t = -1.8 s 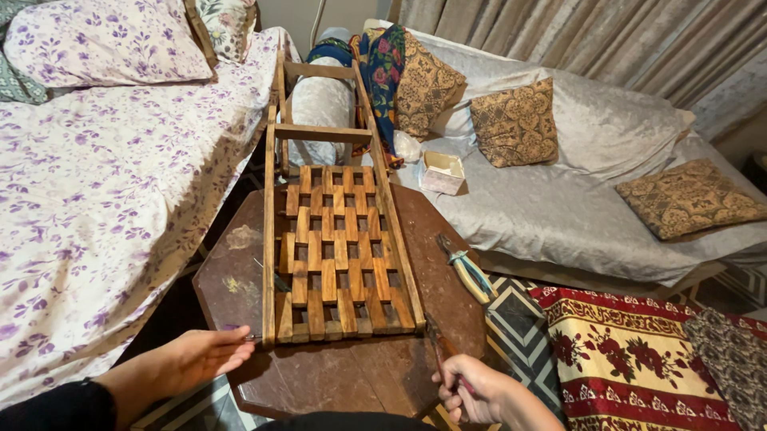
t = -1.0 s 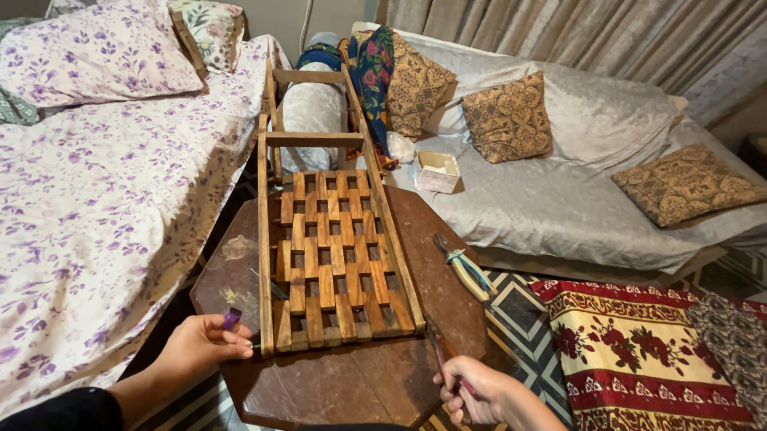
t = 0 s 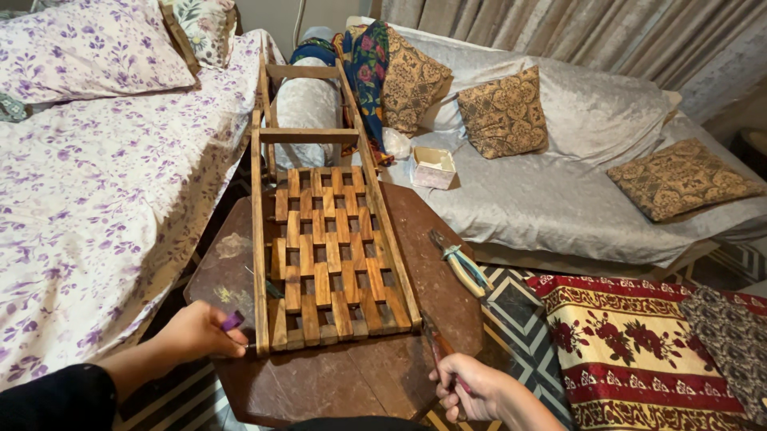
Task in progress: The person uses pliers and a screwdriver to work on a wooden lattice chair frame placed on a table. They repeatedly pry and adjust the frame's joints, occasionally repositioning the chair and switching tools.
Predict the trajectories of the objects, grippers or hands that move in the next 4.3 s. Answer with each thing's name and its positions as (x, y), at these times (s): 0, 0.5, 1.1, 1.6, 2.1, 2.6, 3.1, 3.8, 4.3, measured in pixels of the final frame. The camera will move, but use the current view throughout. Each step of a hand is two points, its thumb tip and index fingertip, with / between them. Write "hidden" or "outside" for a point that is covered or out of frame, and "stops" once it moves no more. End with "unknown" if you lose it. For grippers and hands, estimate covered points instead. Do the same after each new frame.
red-handled pliers: (437, 350) (437, 349) (436, 344) (436, 354) (448, 374) (380, 322) (294, 382) (227, 391) (190, 397)
blue and cream pliers: (460, 263) (460, 263) (460, 263) (460, 263) (460, 263) (460, 263) (463, 264) (473, 319) (451, 359)
left hand: (240, 350)/(238, 344) (242, 348)/(239, 344) (240, 333)/(242, 343) (236, 330)/(238, 337) (292, 354)/(296, 354) (420, 338)/(423, 337) (308, 399)/(305, 399) (233, 403)/(236, 393) (199, 409)/(202, 404)
right hand: (444, 380)/(436, 378) (442, 379)/(435, 378) (445, 373)/(436, 372) (435, 384)/(427, 378) (449, 373)/(445, 384) (392, 359)/(383, 328) (470, 281)/(484, 262) (492, 307)/(488, 320) (474, 359)/(461, 370)

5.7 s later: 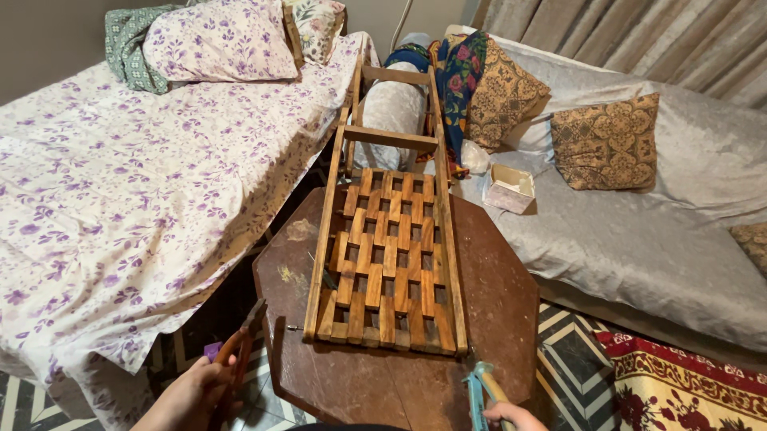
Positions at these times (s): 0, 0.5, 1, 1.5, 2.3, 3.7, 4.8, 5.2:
red-handled pliers: (240, 344) (255, 356) (256, 360) (267, 355) (256, 357) (260, 356) (269, 360) (270, 359)
left hand: (227, 375)/(232, 367) (242, 382)/(251, 365) (250, 387)/(256, 377) (267, 364)/(259, 375) (268, 378)/(262, 374) (270, 380)/(261, 375) (274, 387)/(256, 370) (267, 393)/(257, 353)
right hand: (484, 405)/(482, 412) (459, 401)/(463, 399) (461, 405)/(460, 397) (466, 402)/(465, 402) (464, 403)/(464, 409) (469, 408)/(463, 411) (467, 408)/(465, 410) (471, 404)/(468, 406)

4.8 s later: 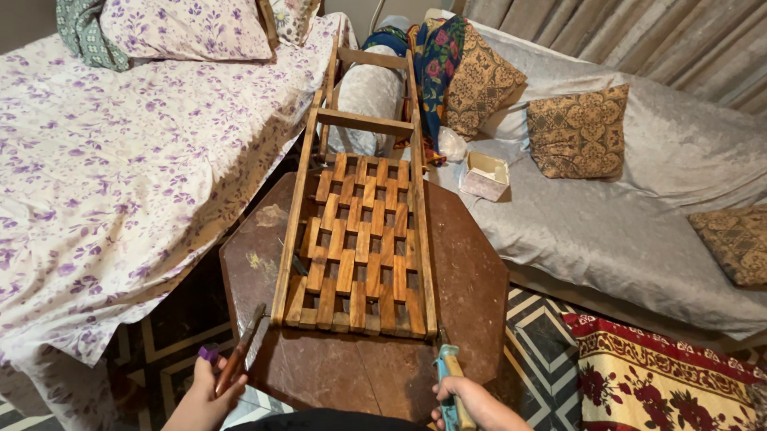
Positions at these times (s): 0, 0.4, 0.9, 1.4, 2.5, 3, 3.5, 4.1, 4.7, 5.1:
blue and cream pliers: (449, 375) (449, 370) (450, 371) (447, 371) (460, 362) (457, 369) stops
small metal bolt with nut: (265, 315) (267, 313) (267, 313) (262, 315) (268, 296) (267, 293) (264, 303) (266, 296) stops
left hand: (245, 379)/(226, 361) (238, 385)/(227, 345) (259, 352)/(245, 364) (254, 354)/(241, 374) (258, 349)/(244, 333) (251, 356)/(251, 339) (240, 338)/(244, 355) (237, 366)/(231, 341) (240, 338)/(246, 347) (244, 337)/(245, 338)
right hand: (440, 394)/(438, 395) (443, 389)/(440, 392) (441, 391)/(439, 391) (439, 389)/(440, 389) (449, 373)/(445, 373) (447, 381)/(442, 377) (447, 382)/(442, 376) (449, 381)/(443, 376) (446, 385)/(436, 382) (446, 377)/(441, 379)

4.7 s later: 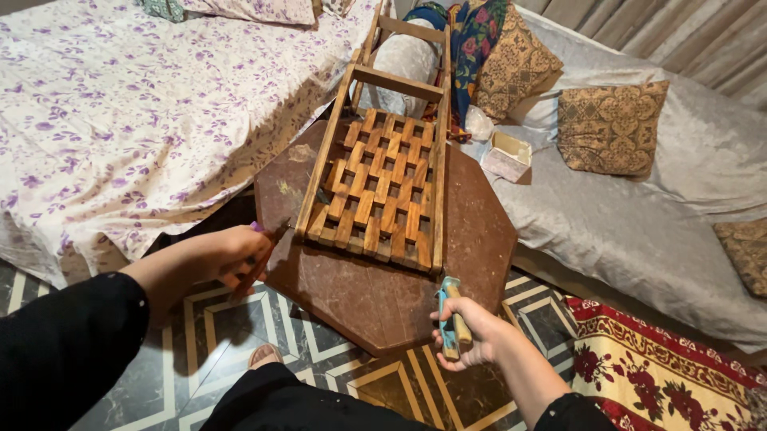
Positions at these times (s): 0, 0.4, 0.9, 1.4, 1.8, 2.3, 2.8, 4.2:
left hand: (265, 252)/(269, 262) (268, 253)/(269, 256) (270, 262)/(271, 251) (279, 233)/(265, 257) (266, 260)/(257, 252) (269, 265)/(261, 262) (273, 228)/(265, 251) (242, 264)/(233, 270)
right hand: (443, 318)/(434, 319) (444, 312)/(439, 316) (444, 312)/(441, 314) (441, 315)/(438, 317) (441, 316)/(437, 315) (440, 316)/(436, 317) (439, 317)/(434, 316) (457, 311)/(446, 320)

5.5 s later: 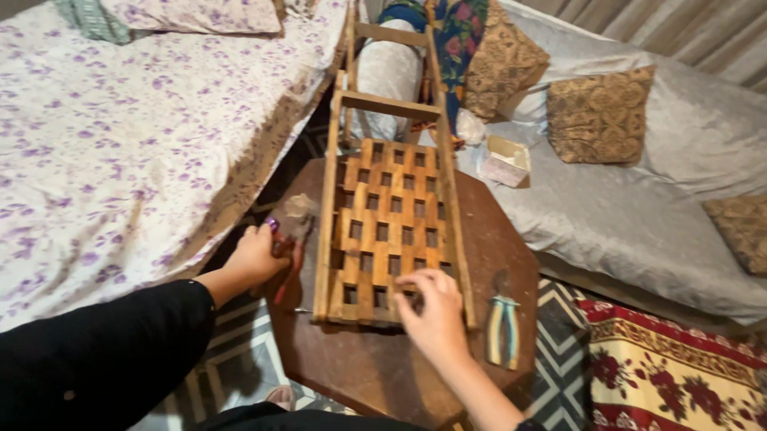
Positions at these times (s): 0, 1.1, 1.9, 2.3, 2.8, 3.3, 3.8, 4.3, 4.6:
blue and cream pliers: (502, 321) (502, 321) (503, 317) (507, 359) (503, 389) (500, 380) stops
left hand: (288, 262)/(274, 238) (248, 336)/(250, 328) (300, 317)/(304, 309) (298, 308)/(303, 304) (295, 306)/(302, 301) (293, 300)/(297, 305) (301, 298)/(297, 307) (300, 304)/(299, 307) (302, 307)/(301, 304)
right hand: (398, 299)/(403, 284) (290, 335)/(302, 313) (483, 344)/(505, 342) (536, 358)/(519, 370) (524, 383)/(500, 379) (498, 375)/(486, 386) (482, 383)/(483, 389) (487, 390)/(480, 388) (489, 390)/(481, 387)

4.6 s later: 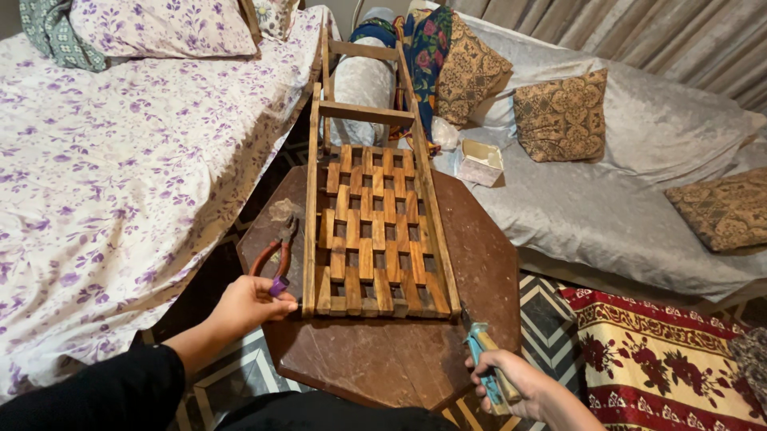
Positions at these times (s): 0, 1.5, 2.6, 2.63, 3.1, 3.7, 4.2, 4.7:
left hand: (292, 307)/(291, 305) (287, 308)/(285, 318) (285, 310)/(287, 318) (286, 309)/(286, 318) (285, 314)/(285, 322) (292, 313)/(291, 317) (295, 318)/(291, 308) (291, 304)/(290, 315)

